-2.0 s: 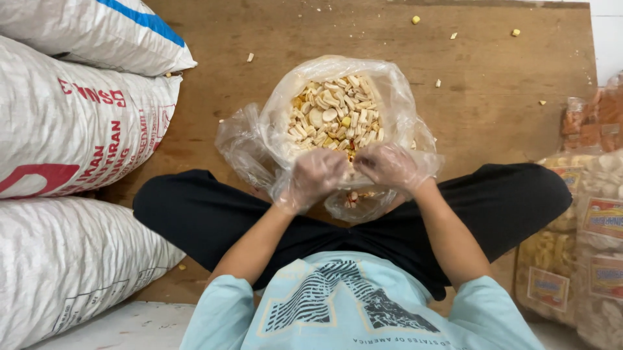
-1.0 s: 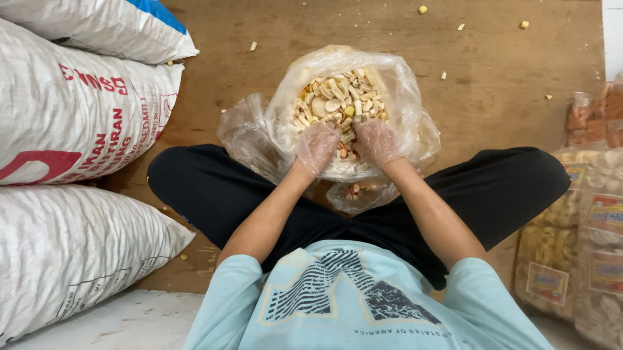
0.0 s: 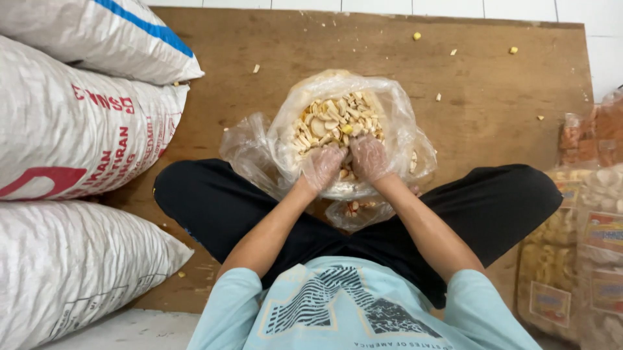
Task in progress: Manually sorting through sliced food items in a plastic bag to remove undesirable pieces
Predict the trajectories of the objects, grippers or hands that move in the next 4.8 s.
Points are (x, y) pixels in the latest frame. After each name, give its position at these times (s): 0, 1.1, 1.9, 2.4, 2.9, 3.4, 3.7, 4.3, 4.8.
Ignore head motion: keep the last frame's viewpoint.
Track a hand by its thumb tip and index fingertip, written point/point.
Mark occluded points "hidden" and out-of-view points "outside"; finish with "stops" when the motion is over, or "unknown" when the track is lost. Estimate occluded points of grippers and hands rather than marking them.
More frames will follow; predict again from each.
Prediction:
handful of pale and yellow food slices: hidden hidden hidden hidden (348, 151) (340, 126) stops
left hand: (338, 155)/(344, 150) (343, 171)/(348, 150) (349, 159)/(349, 143) (345, 165)/(352, 144) (349, 163)/(350, 136) (340, 135)/(324, 105) (333, 141)/(322, 104) (344, 136)/(335, 111) (342, 129)/(337, 115)
right hand: (354, 147)/(353, 144) (358, 166)/(360, 162) (346, 180)/(352, 169) (348, 180)/(343, 158) (341, 175)/(343, 159) (348, 138)/(350, 118) (355, 138)/(352, 115) (350, 132)/(354, 115) (350, 133)/(350, 115)

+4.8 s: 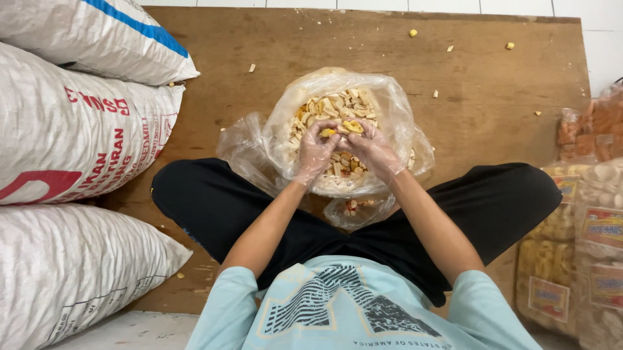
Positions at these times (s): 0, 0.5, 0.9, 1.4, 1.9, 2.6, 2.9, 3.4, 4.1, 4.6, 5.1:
small yellow-orange food piece: hidden hidden (339, 131) (339, 131) (334, 128) (335, 131) (330, 127) (313, 121) (319, 123) (321, 123) (329, 125)
left hand: (340, 134)/(335, 120) (332, 126)/(326, 121) (348, 135)/(346, 130) (345, 135)/(343, 135) (337, 130)/(339, 132) (339, 132)/(339, 134) (332, 130)/(331, 131) (314, 127)/(316, 127) (319, 128)/(320, 128) (323, 126)/(322, 127) (330, 129)/(327, 128)
right hand: (348, 138)/(348, 119) (352, 130)/(347, 120) (346, 133)/(344, 119) (347, 145)/(343, 136) (352, 138)/(341, 131) (355, 138)/(339, 131) (360, 131)/(352, 119) (343, 168)/(339, 163) (332, 177)/(330, 165) (330, 175)/(334, 172) (358, 129)/(355, 121)

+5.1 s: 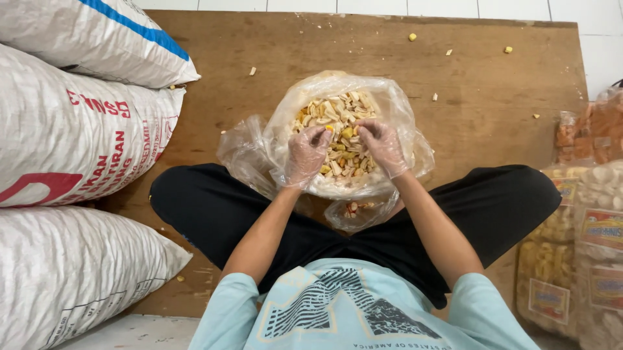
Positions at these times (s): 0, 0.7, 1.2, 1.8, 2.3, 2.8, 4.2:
small yellow-orange food piece: (329, 127) (363, 186) (372, 205) hidden hidden hidden hidden
left hand: (331, 131)/(327, 130) (361, 187)/(357, 187) (362, 206)/(359, 206) (345, 160)/(347, 156) (338, 151)/(333, 158) (341, 155)/(329, 165) (337, 161)/(339, 160)
right hand: (358, 131)/(355, 124) (371, 188)/(369, 185) (380, 204)/(376, 200) (357, 164)/(356, 163) (351, 156)/(354, 155) (354, 160)/(354, 162) (350, 171)/(356, 169)

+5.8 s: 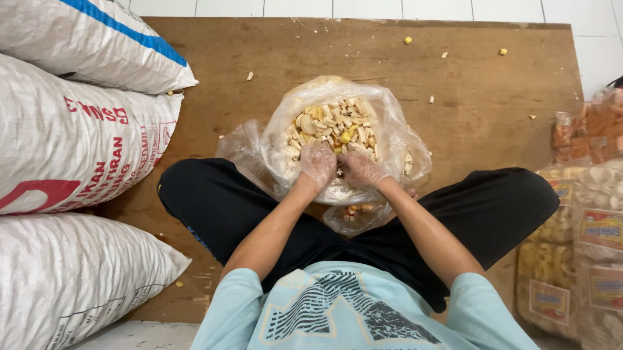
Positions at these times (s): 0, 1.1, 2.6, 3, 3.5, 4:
small orange food piece: hidden hidden (354, 128) (357, 127) (347, 139) hidden
left hand: (329, 160)/(324, 165) (318, 136)/(323, 119) (336, 152)/(342, 146) (335, 150)/(337, 151) (336, 150)/(340, 146) (347, 177)/(349, 173)
right hand: (340, 170)/(333, 166) (364, 125)/(366, 126) (358, 129)/(358, 129) (358, 129)/(358, 129) (348, 140)/(350, 138) (357, 188)/(360, 185)

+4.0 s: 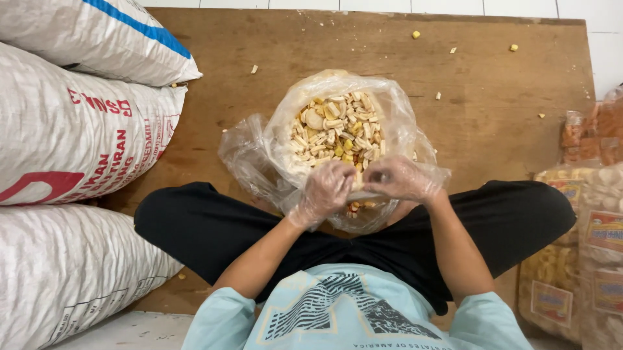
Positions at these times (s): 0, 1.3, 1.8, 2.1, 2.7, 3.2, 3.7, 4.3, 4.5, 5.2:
small yellow food piece: hidden hidden hidden hidden hidden (345, 132) (353, 135) (348, 139) (345, 141) (345, 146)
left hand: (353, 175)/(355, 171) (345, 162)/(346, 165) (349, 160)/(347, 163) (351, 159)/(347, 161) (353, 157)/(349, 163) (346, 138)/(346, 127) (356, 142)/(354, 132) (348, 142)/(343, 144) (348, 147)/(341, 150) (347, 148)/(340, 151)
right hand: (363, 186)/(366, 183) (354, 171)/(350, 165) (355, 167)/(358, 166) (361, 168)/(364, 170) (363, 167)/(364, 171) (353, 146)/(348, 142) (350, 138)/(352, 131) (350, 171)/(352, 167) (349, 168)/(350, 166) (349, 169)/(353, 172)

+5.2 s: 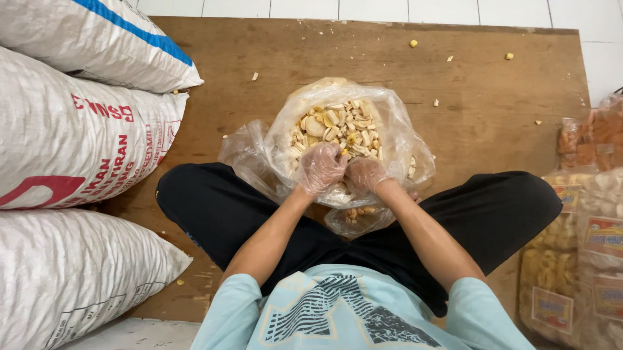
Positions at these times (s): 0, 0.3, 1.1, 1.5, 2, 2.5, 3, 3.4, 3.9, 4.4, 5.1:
small yellow food piece: (345, 152) (344, 150) (335, 140) (333, 136) hidden hidden hidden hidden hidden hidden hidden
round pale orange food piece: hidden hidden hidden hidden hidden hidden (340, 141) (345, 136) (354, 156) (365, 193) hidden
left hand: (347, 153)/(339, 156) (347, 155)/(339, 158) (341, 147)/(334, 150) (338, 140)/(334, 145) (319, 123)/(319, 126) (315, 125)/(318, 128) (344, 136)/(346, 139) (348, 139)/(346, 138) (353, 159)/(353, 151) (361, 194)/(363, 185) (369, 198)/(362, 204)
right hand: (348, 174)/(352, 177) (345, 185)/(351, 182) (345, 188)/(338, 175) (352, 135)/(353, 124) (375, 118)/(360, 110) (372, 116)/(364, 106) (341, 154)/(338, 149) (345, 147)/(350, 140) (355, 159)/(351, 151) (367, 191)/(364, 187) (374, 207)/(370, 199)

